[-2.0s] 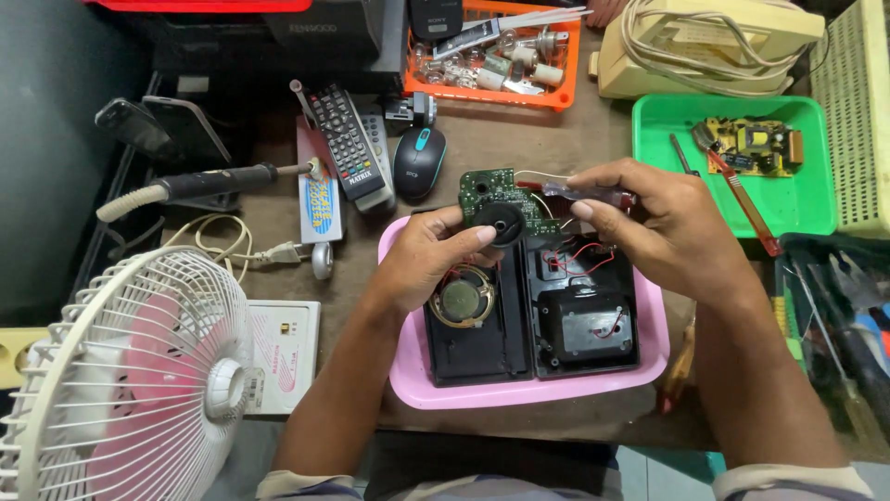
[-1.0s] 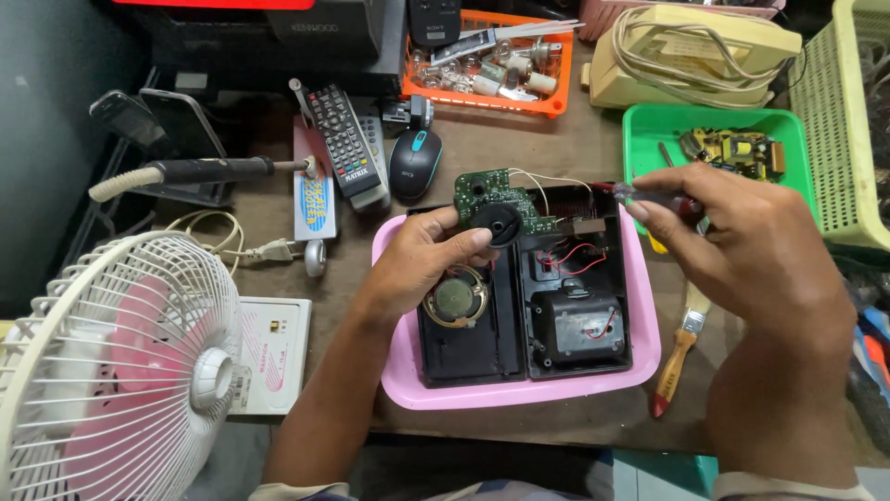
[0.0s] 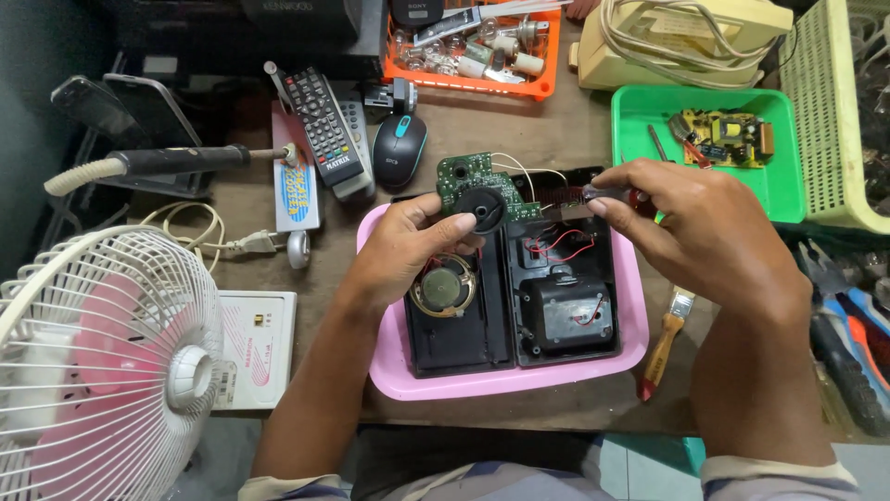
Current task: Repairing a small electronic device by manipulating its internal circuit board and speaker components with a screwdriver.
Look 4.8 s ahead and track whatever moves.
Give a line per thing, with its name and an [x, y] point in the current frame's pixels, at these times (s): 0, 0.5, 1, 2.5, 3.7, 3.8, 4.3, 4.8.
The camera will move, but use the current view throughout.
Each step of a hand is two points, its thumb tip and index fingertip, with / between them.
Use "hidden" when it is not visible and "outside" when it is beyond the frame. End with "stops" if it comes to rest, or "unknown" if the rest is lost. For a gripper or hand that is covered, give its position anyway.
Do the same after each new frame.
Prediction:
clear-handled red screwdriver: [605, 195] [616, 185] [591, 214] [567, 231] [573, 210] [562, 214] [567, 211] [558, 212]
right hand: [599, 213]/[594, 194] [612, 216]/[625, 171] [593, 235]/[598, 201] [558, 249]/[578, 218] [583, 212]/[579, 194] [580, 219]/[569, 200] [590, 224]/[575, 204] [579, 218]/[570, 200]

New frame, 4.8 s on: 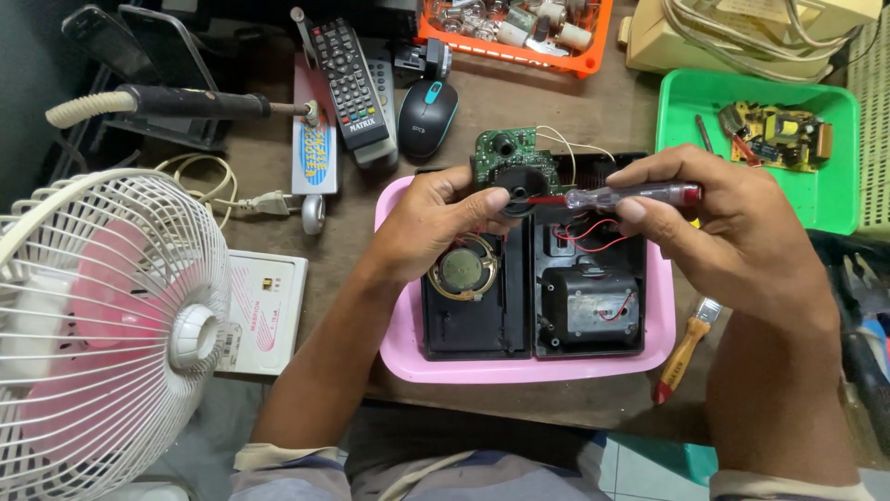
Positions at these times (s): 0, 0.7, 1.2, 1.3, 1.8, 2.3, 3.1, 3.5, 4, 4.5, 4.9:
green circuit board with black dial: [516, 168] [514, 166] [510, 159] stops
clear-handled red screwdriver: [601, 198] [591, 197] [593, 186] [587, 190] [580, 192] [569, 199] [616, 199] [628, 206] [656, 321] hidden hidden
left hand: [503, 195]/[520, 184] [490, 184]/[514, 194] [493, 186]/[516, 181] [493, 184]/[517, 181] [488, 177]/[509, 178] [489, 175]/[511, 173] stops
right hand: [625, 206]/[616, 185] [609, 204]/[602, 184] [609, 204]/[606, 177] [595, 215]/[596, 179] [588, 227]/[591, 185] [579, 237]/[575, 195] [620, 231]/[623, 191] [636, 236]/[644, 194] [682, 353]/[689, 284] [697, 451]/outside [711, 441]/outside

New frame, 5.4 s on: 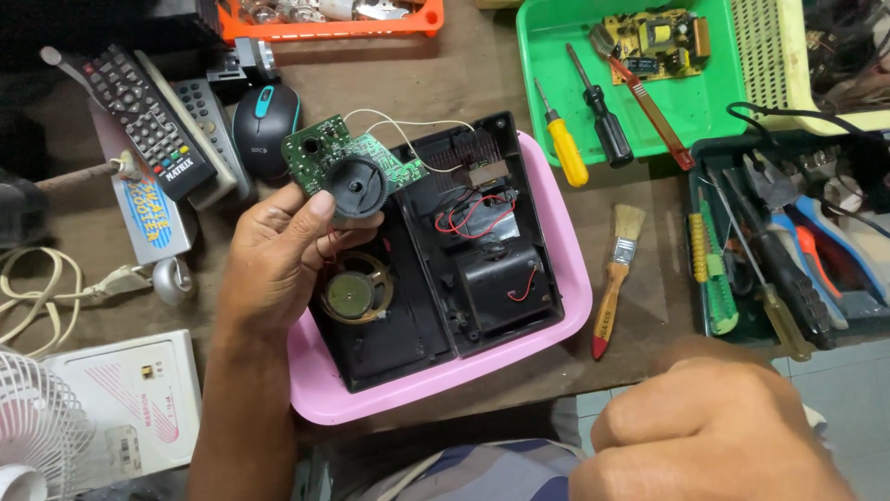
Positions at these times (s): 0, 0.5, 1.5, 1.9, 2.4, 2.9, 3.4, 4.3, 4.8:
green circuit board with black dial: [348, 168] [330, 167] [322, 160] [319, 167] [301, 160] [272, 176] [278, 181] [282, 185] [284, 185]
clear-handled red screwdriver: hidden [499, 245] [521, 207] [524, 209] [476, 235] [429, 222] [409, 241] [362, 275] [366, 271]
left hand: [328, 198]/[355, 181] [311, 201]/[335, 174] [307, 193]/[331, 191] [301, 195]/[305, 222] [286, 191]/[304, 204] [262, 209]/[293, 195] [267, 216]/[285, 222] [266, 214]/[287, 224] [271, 214]/[279, 238]
right hand: [554, 390]/[563, 398] [476, 264]/[473, 162] [504, 224]/[488, 158] [513, 219]/[497, 160] [471, 267]/[487, 216] [447, 240]/[469, 215] [423, 260]/[441, 233] [373, 297]/[388, 284] [388, 287]/[392, 271]

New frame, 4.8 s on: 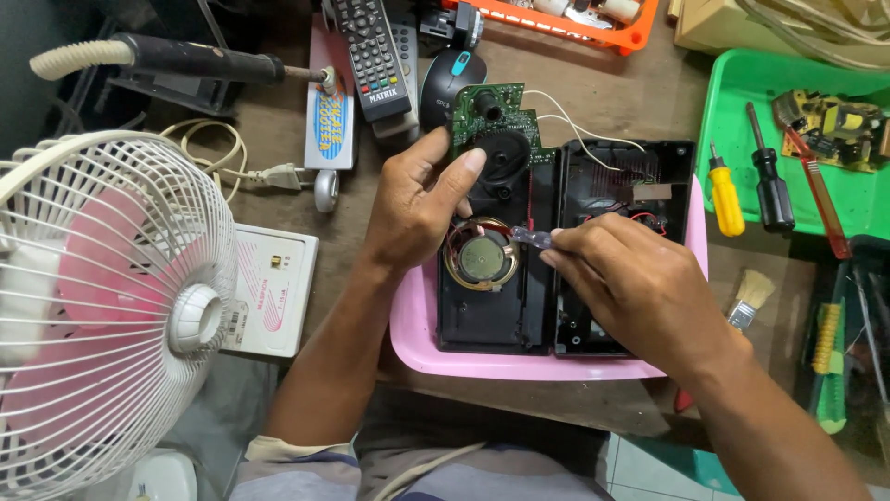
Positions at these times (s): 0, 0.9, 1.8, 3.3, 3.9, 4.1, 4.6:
clear-handled red screwdriver: [534, 238] [537, 239] [563, 249] [568, 306] [551, 331] [531, 341] [518, 368]
left hand: [477, 156]/[467, 182] [479, 157]/[472, 182] [482, 160]/[467, 186] [492, 166]/[498, 179] [495, 161]/[507, 159] [493, 158]/[503, 168] [491, 160]/[499, 167]
right hand: [549, 259]/[561, 245] [562, 257]/[574, 237] [579, 273]/[596, 254] [579, 326]/[600, 306] [544, 362]/[553, 320] [514, 384]/[522, 349] [539, 459]/[512, 392]

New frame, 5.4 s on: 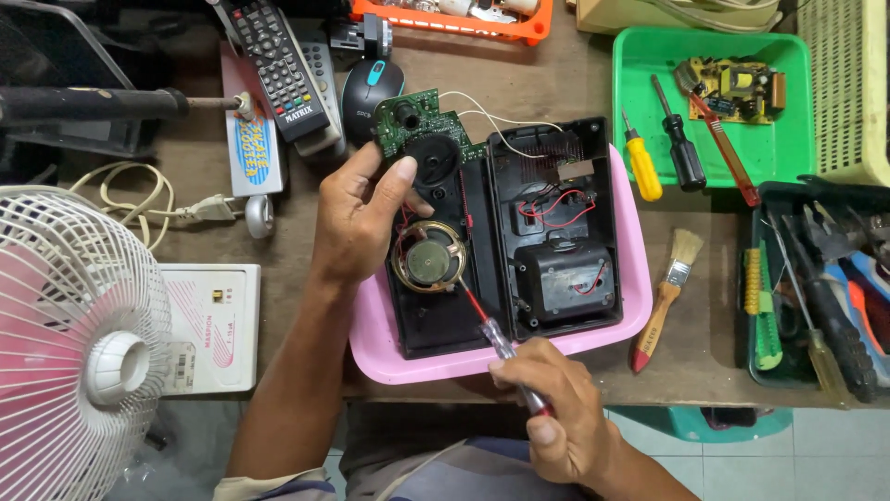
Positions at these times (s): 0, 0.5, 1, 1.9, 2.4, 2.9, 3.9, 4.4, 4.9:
green circuit board with black dial: [423, 139] [424, 138] [425, 138] [435, 149] [459, 194] [485, 200] [448, 178] [450, 177] [471, 181]
clear-handled red screwdriver: [501, 345] [483, 328] [565, 269] [604, 291] [691, 313] [588, 211] [512, 182] [506, 177] [530, 179]
left hand: [410, 163]/[422, 169] [410, 164]/[422, 168] [411, 166]/[425, 162] [421, 174]/[435, 170] [440, 221]/[439, 234] [463, 227]/[467, 230] [428, 189]/[434, 175] [423, 188]/[418, 154] [372, 181]/[358, 147]
right hand: [542, 419]/[498, 368] [526, 402]/[476, 351] [611, 327]/[560, 288] [662, 365]/[603, 307] [693, 307]/[684, 300] [575, 227]/[555, 197] [483, 213]/[478, 158] [470, 209]/[469, 171] [494, 211]/[497, 179]

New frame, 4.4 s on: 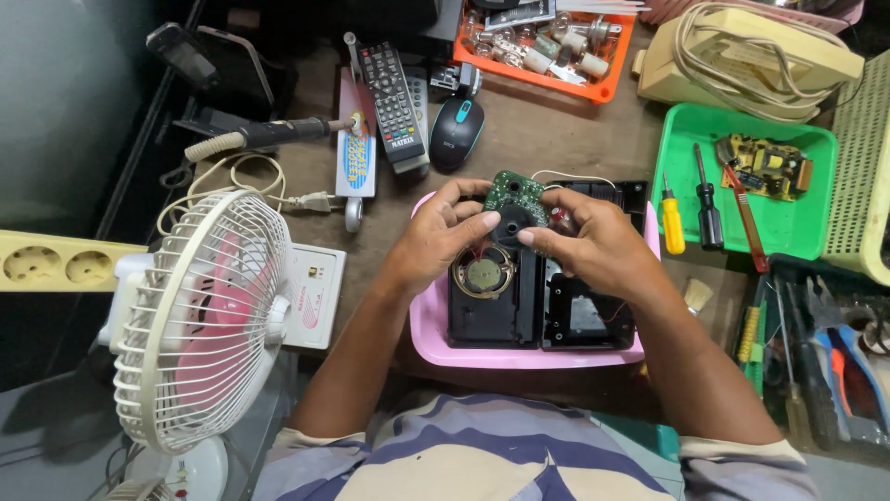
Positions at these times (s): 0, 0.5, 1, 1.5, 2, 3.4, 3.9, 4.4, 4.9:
green circuit board with black dial: [516, 212] [532, 216] [535, 263] [552, 265] [562, 264] [556, 254] [565, 232] [577, 243] [567, 256]
clear-handled red screwdriver: [560, 218] [579, 224] [582, 277] [597, 281] [612, 279] [611, 265] [618, 233] [633, 247] [622, 260]
black casing half with speaker: [494, 273] [494, 273] [494, 273] [495, 267] [485, 266] [478, 275] [515, 296] [550, 303] [573, 300]
left hand: [496, 219]/[493, 188] [459, 208]/[450, 178] [454, 240]/[438, 204] [454, 223]/[442, 187] [443, 230]/[436, 194] [412, 268]/[387, 224] [451, 303]/[423, 256] [502, 336]/[471, 274] [532, 333]/[509, 272]
right hand: [528, 240]/[530, 207] [547, 243]/[551, 217] [550, 286]/[559, 262] [567, 291]/[573, 268] [578, 289]/[583, 269] [576, 271]/[578, 251] [584, 249]/[586, 226] [599, 260]/[600, 238] [595, 278]/[588, 254]

